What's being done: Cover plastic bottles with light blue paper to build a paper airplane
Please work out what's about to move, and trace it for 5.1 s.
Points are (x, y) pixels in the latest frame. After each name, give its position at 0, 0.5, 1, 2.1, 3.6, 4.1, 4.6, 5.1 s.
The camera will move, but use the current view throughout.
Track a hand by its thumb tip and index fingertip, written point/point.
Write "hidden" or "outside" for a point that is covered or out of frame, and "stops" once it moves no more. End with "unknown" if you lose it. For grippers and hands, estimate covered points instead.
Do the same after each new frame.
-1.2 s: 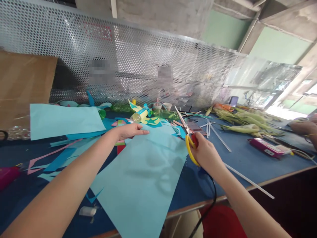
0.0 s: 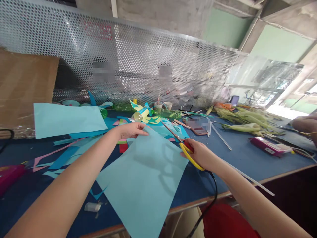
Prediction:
light blue paper sheet: (144, 177) (154, 178) (154, 178) (160, 173) (160, 180) (160, 180) (163, 177) (163, 176)
red and yellow scissors: (185, 147) (194, 152) (226, 158) (221, 156) stops
green plastic bottle: hidden hidden hidden hidden (155, 185) (149, 194) (149, 189) (151, 187)
left hand: (150, 136)/(151, 133) (138, 117)/(135, 118) (148, 126)/(146, 128) (171, 202)/(168, 178) (127, 126)/(131, 131) (144, 142)/(142, 158) (147, 147)/(140, 160) (151, 156)/(149, 158)
right hand: (181, 153)/(187, 151) (194, 158)/(197, 156) (226, 163)/(233, 165) (184, 129)/(181, 123) (170, 197)/(171, 181) outside/(161, 200) (172, 227)/outside (167, 220)/(166, 234)

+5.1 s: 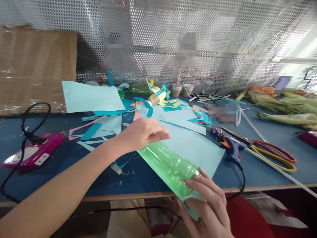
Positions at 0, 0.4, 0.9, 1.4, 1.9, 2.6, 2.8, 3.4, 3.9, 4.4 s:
light blue paper sheet: (182, 157) (183, 159) (179, 153) (174, 149) (175, 149) (176, 147) (176, 147) (176, 148) (176, 147) (175, 150)
green plastic bottle: (169, 165) (169, 163) (173, 157) (173, 150) (173, 149) (171, 147) (172, 147) (171, 150) stops
left hand: (172, 136)/(167, 138) (155, 168)/(165, 153) (161, 164)/(165, 148) (151, 156)/(167, 144) (153, 150)/(166, 142) (152, 148)/(164, 141) (151, 148)/(165, 141) (150, 151)/(164, 143) (150, 151)/(164, 144) (142, 164)/(164, 137)
right hand: (184, 197)/(184, 208) (187, 193)/(189, 208) (201, 180)/(207, 193) (203, 171)/(210, 181) (203, 168)/(210, 177) (194, 174)/(201, 169) (195, 172)/(202, 173) (197, 187)/(209, 174) (187, 178)/(195, 161) (193, 169)/(195, 161)

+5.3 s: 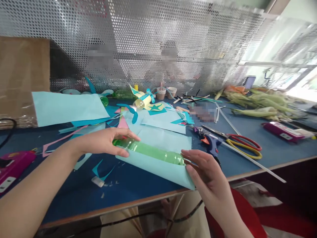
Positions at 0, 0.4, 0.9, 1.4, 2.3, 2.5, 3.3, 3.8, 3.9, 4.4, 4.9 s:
light blue paper sheet: (158, 152) (157, 152) (154, 174) (149, 159) (147, 163) (148, 161) (149, 162) (148, 157) (148, 156) (149, 155) (148, 152)
green plastic bottle: (150, 151) (148, 153) (148, 157) (133, 122) (133, 121) (132, 128) stops
small translucent white cap: (98, 181) (98, 181) (98, 181) (98, 181) (98, 181) (98, 181) (98, 181) (98, 181) (98, 181) (98, 181) (90, 176)
left hand: (129, 155)/(139, 142) (128, 156)/(138, 143) (128, 159)/(140, 136) (126, 126)/(124, 117) (132, 132)/(131, 119) outside/(158, 181) (112, 203)/(124, 185) (118, 190)/(118, 189) (120, 188)/(119, 180) (118, 187)/(114, 172) (93, 178)/(98, 171)
right hand: (191, 168)/(189, 155) (184, 181)/(185, 172) (194, 197)/(177, 189) (193, 174)/(175, 173) (162, 195)/(154, 187) (166, 198)/(154, 187) (189, 188)/(180, 175) (188, 171)/(189, 171) (186, 165)/(192, 166) (181, 162)/(187, 158) (179, 161)/(185, 159)

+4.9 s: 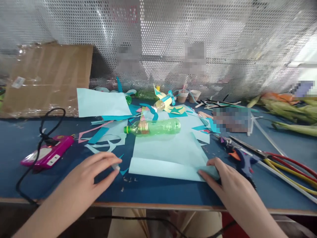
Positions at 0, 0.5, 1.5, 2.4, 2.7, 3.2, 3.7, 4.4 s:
small translucent white cap: (116, 166) (198, 113) hidden hidden hidden hidden hidden hidden
left hand: (118, 169)/(121, 162) (200, 118)/(200, 113) (139, 172)/(139, 159) (133, 180)/(144, 176) (133, 185)/(159, 186) (144, 197)/(161, 182) (146, 201)/(159, 181) (165, 212)/(167, 181)
right hand: (203, 171)/(209, 169) (203, 168)/(208, 167) (203, 166)/(213, 167) (207, 169)/(217, 169) (206, 167)/(217, 169) (206, 167)/(212, 173) (206, 166)/(212, 173) (209, 165)/(211, 171)

